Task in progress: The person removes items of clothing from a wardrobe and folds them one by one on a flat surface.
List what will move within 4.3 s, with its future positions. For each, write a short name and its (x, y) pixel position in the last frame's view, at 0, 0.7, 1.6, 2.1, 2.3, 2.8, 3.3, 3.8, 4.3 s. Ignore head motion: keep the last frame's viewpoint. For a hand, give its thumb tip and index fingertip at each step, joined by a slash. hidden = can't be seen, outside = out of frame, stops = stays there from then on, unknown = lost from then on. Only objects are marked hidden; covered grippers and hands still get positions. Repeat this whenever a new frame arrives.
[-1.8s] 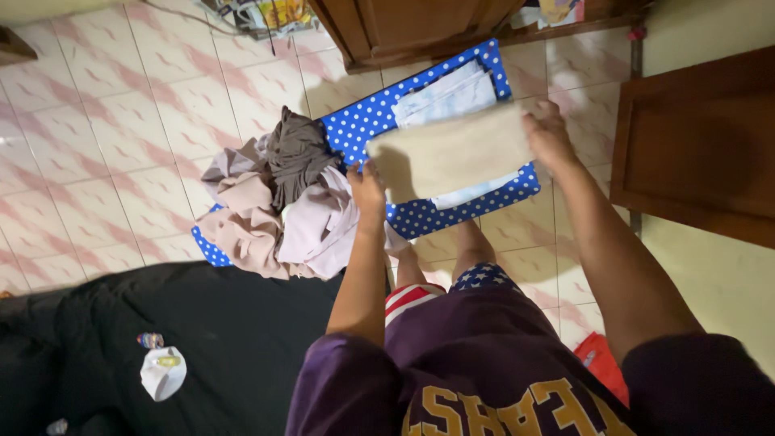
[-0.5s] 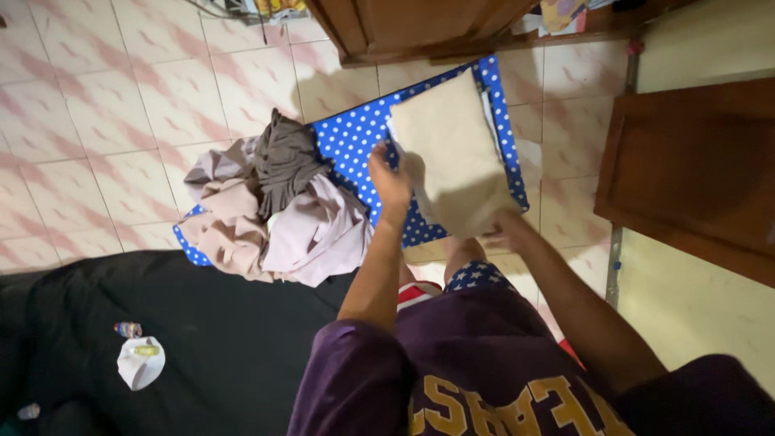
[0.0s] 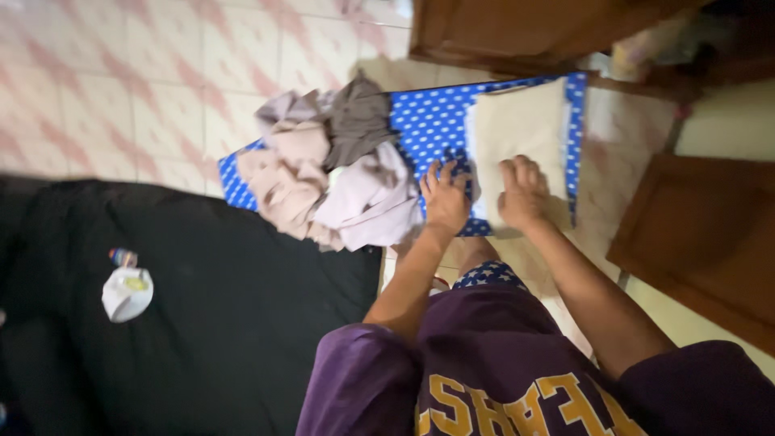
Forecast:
folded beige cloth: (521, 148) (529, 193) stops
pale lilac cloth: (369, 202) (401, 202) (450, 165) (439, 156) (438, 166) (445, 192) (490, 156) (505, 133) (451, 205)
left hand: (462, 197)/(467, 173) (375, 204)/(364, 184) (393, 198)/(395, 154) (404, 159)/(416, 135) (393, 148)/(395, 142) (401, 155)/(395, 134) (314, 122)/(316, 115) (294, 110)/(302, 121) (429, 170)/(438, 135)
right hand: (507, 192)/(508, 158) (396, 206)/(372, 171) (486, 129)/(461, 116) (475, 189)/(475, 174) (491, 168)/(496, 162) (506, 138)/(506, 135) outside outside (491, 142)/(483, 136)

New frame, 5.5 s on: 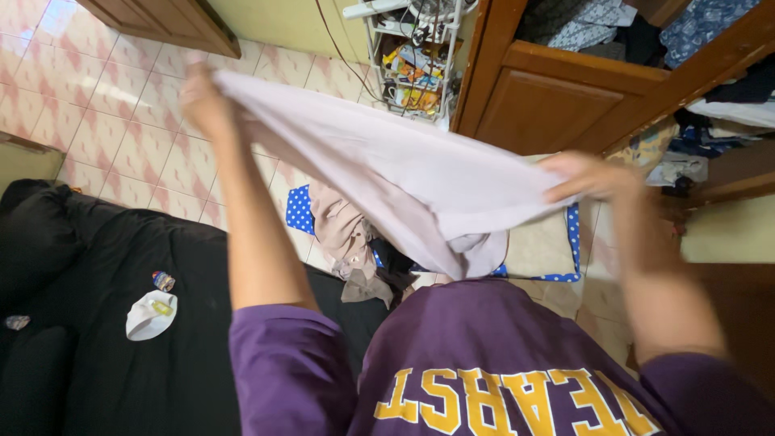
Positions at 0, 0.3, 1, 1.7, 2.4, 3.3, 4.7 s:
pale lilac cloth: (406, 176) (430, 166) (448, 212) (449, 212) (456, 207) (454, 211) (393, 151)
left hand: (197, 63)/(217, 83) (175, 91)/(179, 92) (481, 99)/(484, 97) (476, 119)/(474, 101) (481, 119)/(486, 113) (487, 130)/(494, 116) (167, 34)/(154, 14)
right hand: (549, 202)/(530, 182) (706, 110)/(682, 100) (489, 134)/(495, 92) (499, 138)/(505, 118) (507, 133)/(510, 128) (503, 132)/(505, 125) (578, 136)/(582, 116)

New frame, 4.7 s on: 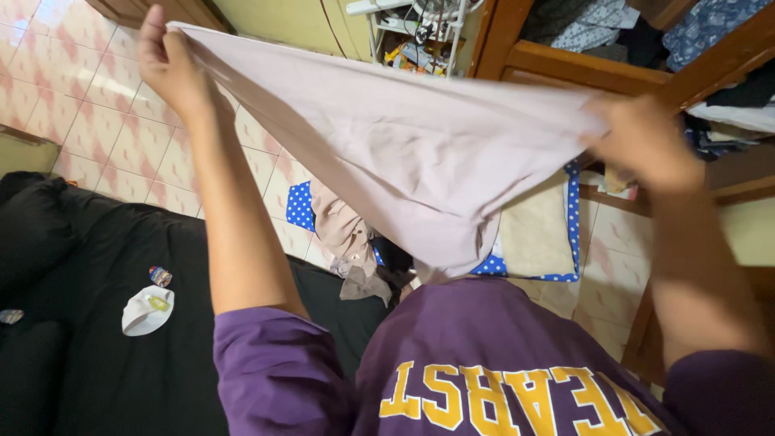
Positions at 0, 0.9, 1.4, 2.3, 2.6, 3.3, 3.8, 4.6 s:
pale lilac cloth: (400, 151) (469, 190) (479, 203) (542, 165) (556, 154) (517, 130) (528, 177) (513, 163)
left hand: (174, 28)/(162, 7) (501, 93)/(496, 70) (512, 129)/(501, 119) (476, 158)/(469, 143) (404, 126)/(394, 119) (345, 110)/(339, 92) (455, 128)/(442, 132) (460, 161)/(457, 146)
right hand: (586, 140)/(590, 120) (506, 96)/(514, 85) (526, 85)/(534, 80) (770, 29)/outside outside outside (632, 101)/(637, 80) (619, 91)/(616, 78)

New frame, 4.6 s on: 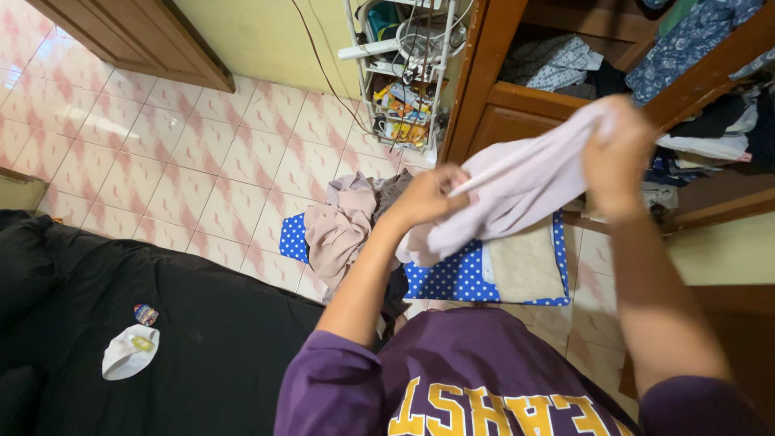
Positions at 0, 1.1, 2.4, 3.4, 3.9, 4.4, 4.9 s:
pale lilac cloth: (509, 188) (516, 185) (521, 214) (534, 189) (465, 210) (465, 219) (481, 220)
left hand: (459, 186)/(455, 172) (427, 171)/(426, 158) (520, 165)/(513, 155) (422, 163)/(421, 153) (475, 167)/(469, 175) (469, 162)/(474, 176) (487, 206)/(489, 176)
right hand: (600, 122)/(597, 110) (584, 105)/(586, 99) (527, 145)/(533, 138) (604, 163)/(632, 119) (475, 212)/(462, 203) (472, 203)/(474, 198) (498, 176)/(502, 170)

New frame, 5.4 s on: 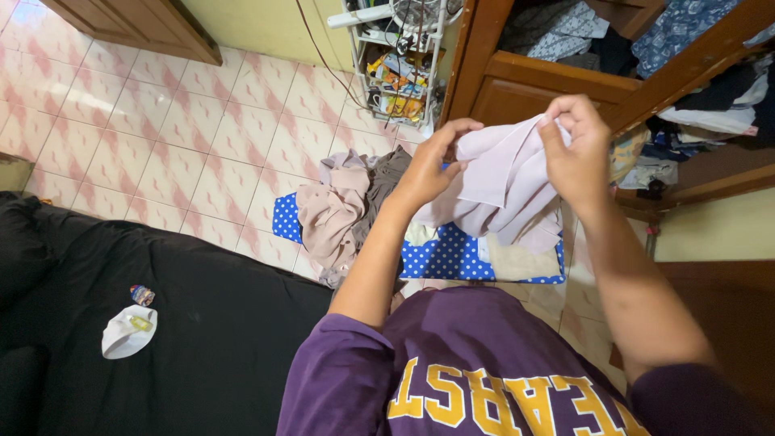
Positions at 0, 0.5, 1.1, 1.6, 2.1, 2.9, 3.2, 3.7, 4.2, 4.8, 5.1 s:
pale lilac cloth: (503, 179) (506, 181) (528, 179) (527, 180) (515, 179) (507, 195) (497, 200) (497, 204) (502, 207) (505, 207) (511, 208)
left hand: (468, 165)/(475, 124) (479, 146)/(487, 138) (511, 204)/(523, 175) (494, 187)/(508, 168) (463, 126)/(459, 116) (483, 151)/(474, 139) (498, 150)/(491, 140) (492, 155)/(492, 135) (494, 160)/(495, 135) (499, 149)/(505, 102) (526, 155)/(518, 112)
right hand: (540, 121)/(547, 118) (552, 117)/(559, 116) (572, 98)/(579, 100) (576, 97)/(584, 102) (587, 134)/(593, 133) (552, 148)/(559, 117) (518, 146)/(539, 133) (508, 156)/(513, 131) (512, 154)/(517, 149) (509, 159)/(515, 147) (529, 142)/(535, 138)

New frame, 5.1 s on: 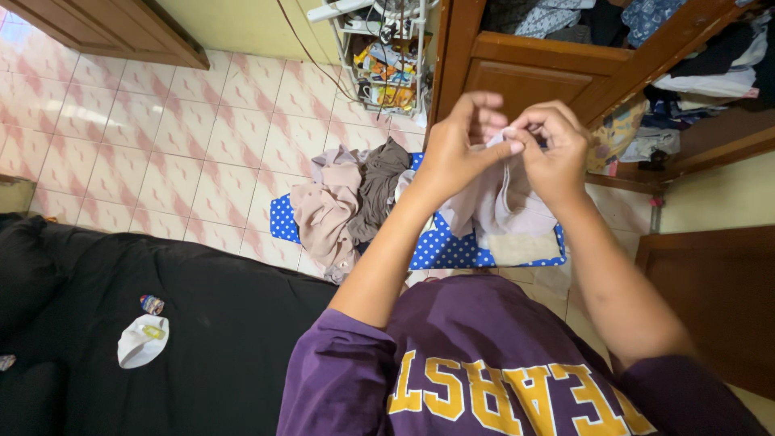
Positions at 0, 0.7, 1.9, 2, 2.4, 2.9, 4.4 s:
pale lilac cloth: (499, 196) (450, 142) (369, 146) (362, 149) (349, 163) (421, 126) (531, 185)
left hand: (509, 141)/(498, 98) (419, 56)/(423, 38) (164, 41)/(170, 36) (165, 31)/(173, 28) (155, 36)/(164, 35) outside (579, 84)/(580, 68)
right hand: (512, 128)/(518, 123) (481, 208)/(478, 190) (555, 151)/(541, 125) (545, 161)/(518, 138) (530, 228)/(532, 216) (684, 88)/(699, 83) (606, 71)/(616, 52)

